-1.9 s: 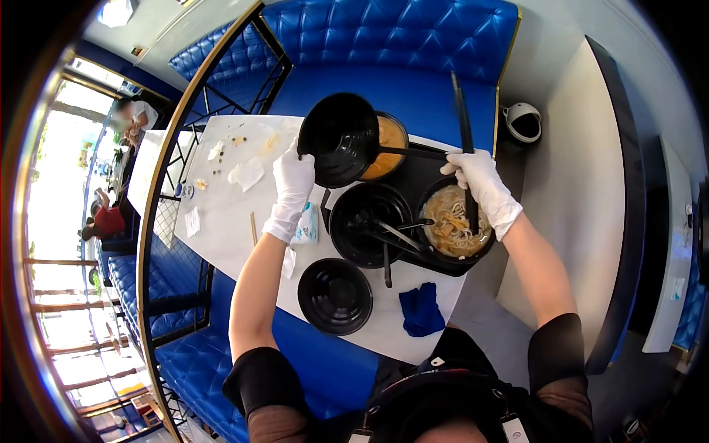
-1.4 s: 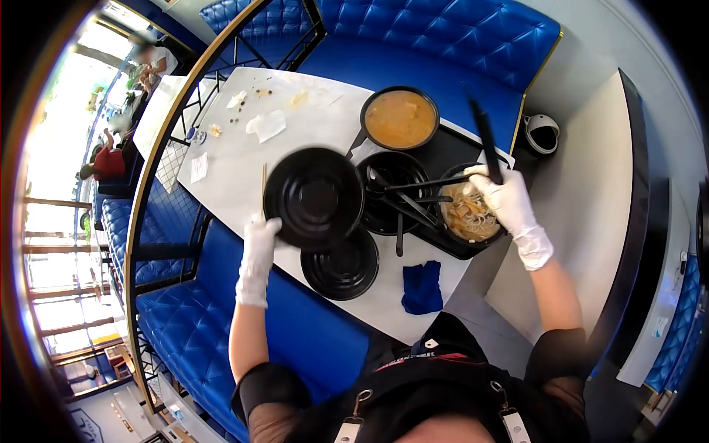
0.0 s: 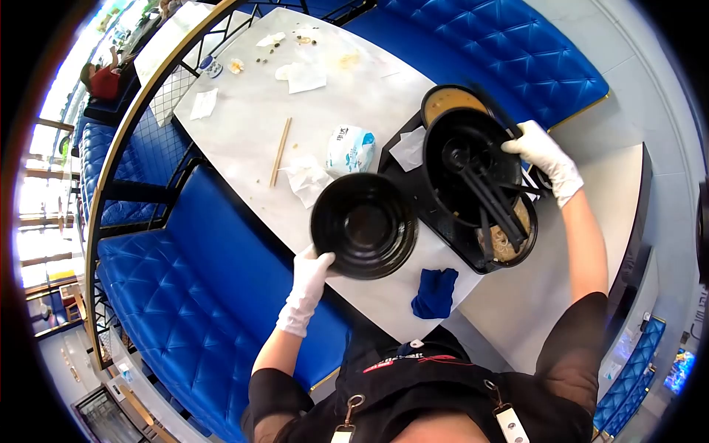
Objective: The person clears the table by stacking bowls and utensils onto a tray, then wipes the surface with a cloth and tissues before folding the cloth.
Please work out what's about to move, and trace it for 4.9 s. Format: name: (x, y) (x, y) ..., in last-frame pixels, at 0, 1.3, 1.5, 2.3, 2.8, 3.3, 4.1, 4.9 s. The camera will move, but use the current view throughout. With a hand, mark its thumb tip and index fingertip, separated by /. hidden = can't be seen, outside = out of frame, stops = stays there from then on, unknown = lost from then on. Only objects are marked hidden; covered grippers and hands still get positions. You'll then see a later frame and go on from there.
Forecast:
black bowl with ladles and spoons: (472, 167) (438, 190) stops
bunch of black chopsticks: (514, 133) (480, 134) (507, 133) (571, 215) (568, 227) (567, 247) (510, 300) (405, 115)
pair of wooden chopsticks: (281, 152) (281, 152) (284, 138) (347, 165) hidden hidden hidden hidden
crumpled white tissue: (307, 179) (297, 165) (276, 148) (335, 186) (418, 139) (407, 148) stops
small folded white tissue: (204, 104) (204, 104) (204, 104) (204, 104) (204, 104) (204, 104) (204, 104) (225, 57)
left hand: (333, 255)/(338, 242) (303, 170)/(295, 158) (281, 150)/(277, 145) (341, 193)/(337, 195) (418, 153)/(415, 152) (401, 151)/(401, 151) (323, 196)/(315, 180) (225, 68)/(221, 64)
right hand: (505, 149)/(504, 144) (486, 154)/(491, 148) (505, 156)/(507, 155) (556, 221)/(551, 224) (552, 232)/(546, 235) (557, 247)/(552, 250) (495, 314)/(491, 314) (370, 128)/(381, 144)

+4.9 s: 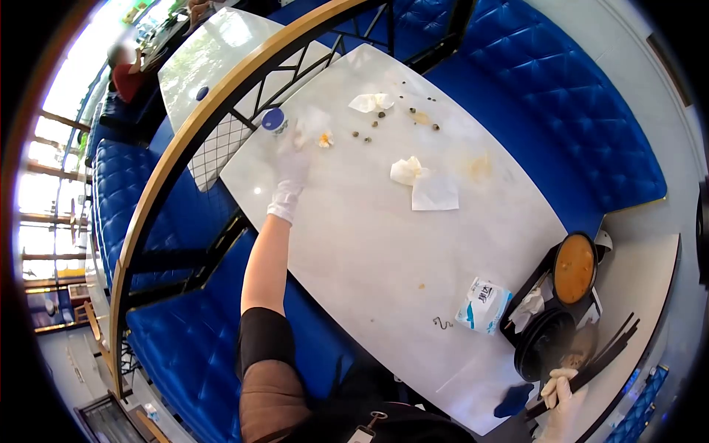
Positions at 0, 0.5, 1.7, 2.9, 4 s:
bunch of black chopsticks: (587, 371) (574, 334) (496, 151) (616, 254) (428, 99)
small folded white tissue: (310, 124) (387, 99) (391, 147) (370, 172) (356, 152)
small crumpled white tissue: (370, 103) (401, 98) (393, 148) (372, 170) (361, 150)
yellow noodle scrap: (477, 168) (477, 168) (480, 169) (589, 265) hidden
left hand: (309, 142)/(301, 132) (384, 103)/(380, 95) (381, 158)/(385, 145) (372, 183)/(369, 174) (362, 164)/(359, 159)
right hand: (563, 377)/(557, 374) (547, 339)/(541, 339) (481, 164)/(491, 167) (604, 263)/(605, 270) (433, 118)/(434, 116)

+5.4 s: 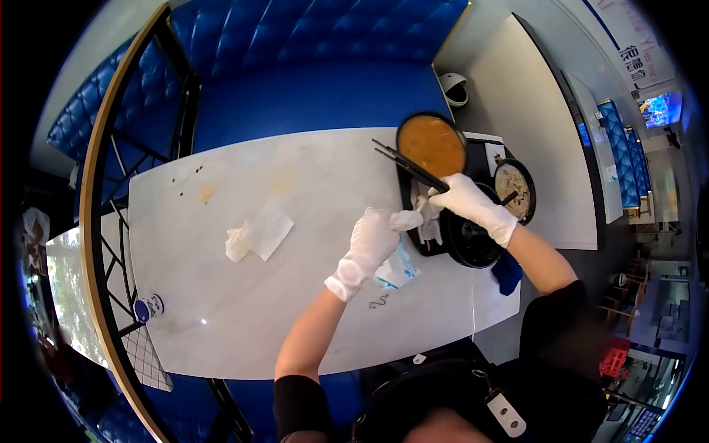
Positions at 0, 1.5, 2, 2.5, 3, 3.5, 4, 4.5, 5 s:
bunch of black chopsticks: (427, 176) (514, 205) (512, 209) (513, 220) (570, 236) (544, 288) (506, 264) (495, 231) (495, 231)
small folded white tissue: (407, 219) (427, 202) (427, 202) (427, 202) (427, 202) hidden hidden hidden hidden
crumpled cream tissue: (239, 241) (244, 239) (289, 238) stops
yellow noodle scrap: (206, 194) (206, 194) (206, 194) (207, 193) (437, 152) hidden hidden hidden hidden
left hand: (391, 228)/(386, 220) (259, 232)/(237, 229) (204, 198)/(198, 191) (209, 195)/(207, 193) (428, 151)/(428, 145) (489, 246)/(479, 247) (515, 278)/(515, 279) (488, 260)/(486, 251) (488, 244)/(482, 240)
right hand: (430, 200)/(432, 198) (503, 228)/(497, 222) (498, 234)/(493, 227) (501, 243)/(496, 237) (556, 246)/(550, 249) (537, 285)/(537, 296) (502, 245)/(498, 252) (522, 241)/(511, 237) (531, 220)/(525, 218)

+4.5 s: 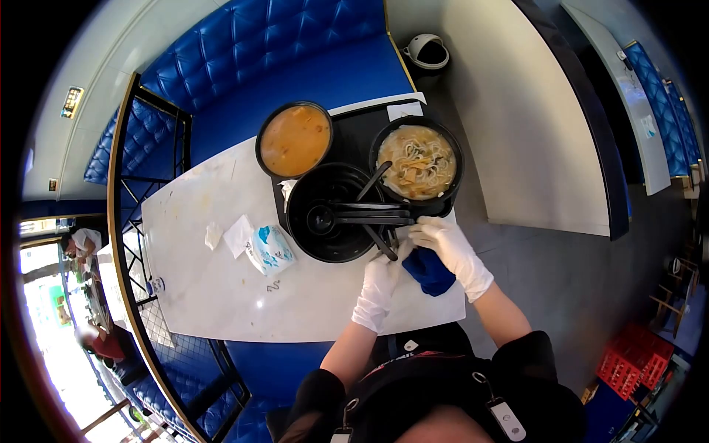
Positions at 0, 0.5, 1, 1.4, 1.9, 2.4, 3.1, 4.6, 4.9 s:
crumpled cream tissue: (213, 236) (213, 236) (213, 236) (213, 236) (213, 236) (211, 234) (164, 224) hidden hidden
flat white napkin: (238, 236) (238, 236) (238, 236) (238, 236) (238, 236) (238, 236) (238, 236) (252, 161) (231, 189)
dark blue cloth: (429, 270) (429, 270) (426, 264) (425, 283) (209, 283) (212, 282) (198, 296) stops
left hand: (391, 251)/(394, 240) (384, 232)/(384, 227) (330, 294)/(328, 291) (220, 295)/(217, 293) (175, 249)/(173, 245) (195, 288)/(189, 277) (182, 297)/(178, 290) (184, 294)/(182, 289) unknown
right hand: (423, 228)/(414, 222) (448, 196)/(442, 194) (423, 283)/(423, 258) (417, 289)/(410, 275) (188, 290)/(182, 281) (209, 238)/(206, 240) (162, 229)/(164, 230) (229, 163)/(234, 163) (213, 189)/(219, 184)

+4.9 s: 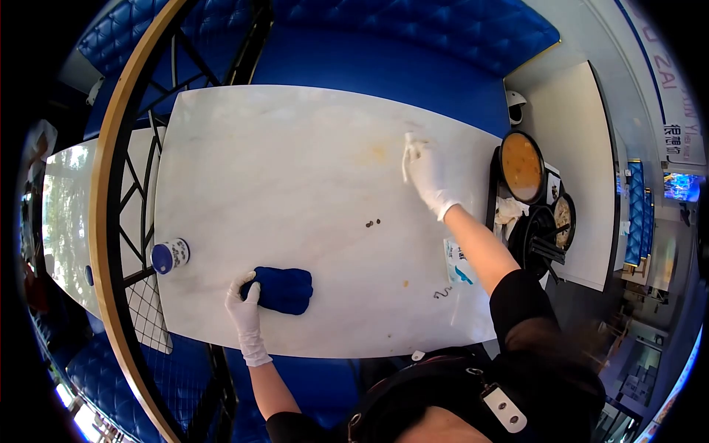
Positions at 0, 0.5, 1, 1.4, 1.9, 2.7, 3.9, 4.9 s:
flat white napkin: (408, 157) (374, 138) (363, 232) (397, 283) (433, 292) (510, 293) (457, 302) (487, 240)
right hand: (410, 149)/(413, 147) (370, 137)/(368, 133) (365, 239)/(359, 233) (408, 292)/(398, 287) (442, 315)/(438, 295) (511, 291)/(511, 287) (458, 298)/(457, 296) (492, 257)/(505, 241)

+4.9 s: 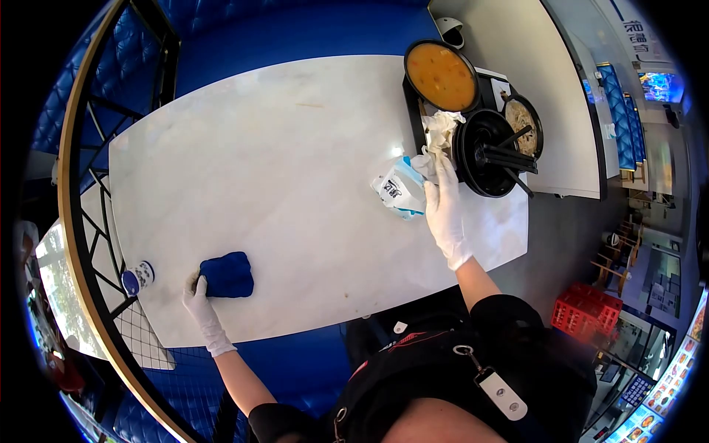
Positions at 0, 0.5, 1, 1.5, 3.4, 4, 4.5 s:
flat white napkin: (427, 165) (446, 130) (446, 130) (446, 130) (446, 130) (446, 130) hidden
blue and white tissue pack: (401, 187) (401, 187) (401, 187) (401, 187) (233, 339) (230, 377) (231, 370)
dark blue cloth: (226, 275) (225, 276) (225, 276) (226, 276) (212, 289) (183, 281) (100, 236)
left hand: (202, 278)/(199, 270) (203, 278)/(199, 270) (203, 279)/(199, 271) (203, 278)/(199, 270) (237, 332)/(220, 326) (224, 368)/(209, 363) (217, 382)/(210, 363)
right hand: (426, 181)/(438, 159) (400, 149)/(405, 135) (370, 113)/(365, 108) (376, 115)/(374, 111) (251, 277)/(233, 264) (165, 245)/(169, 247) (95, 234)/(99, 229)

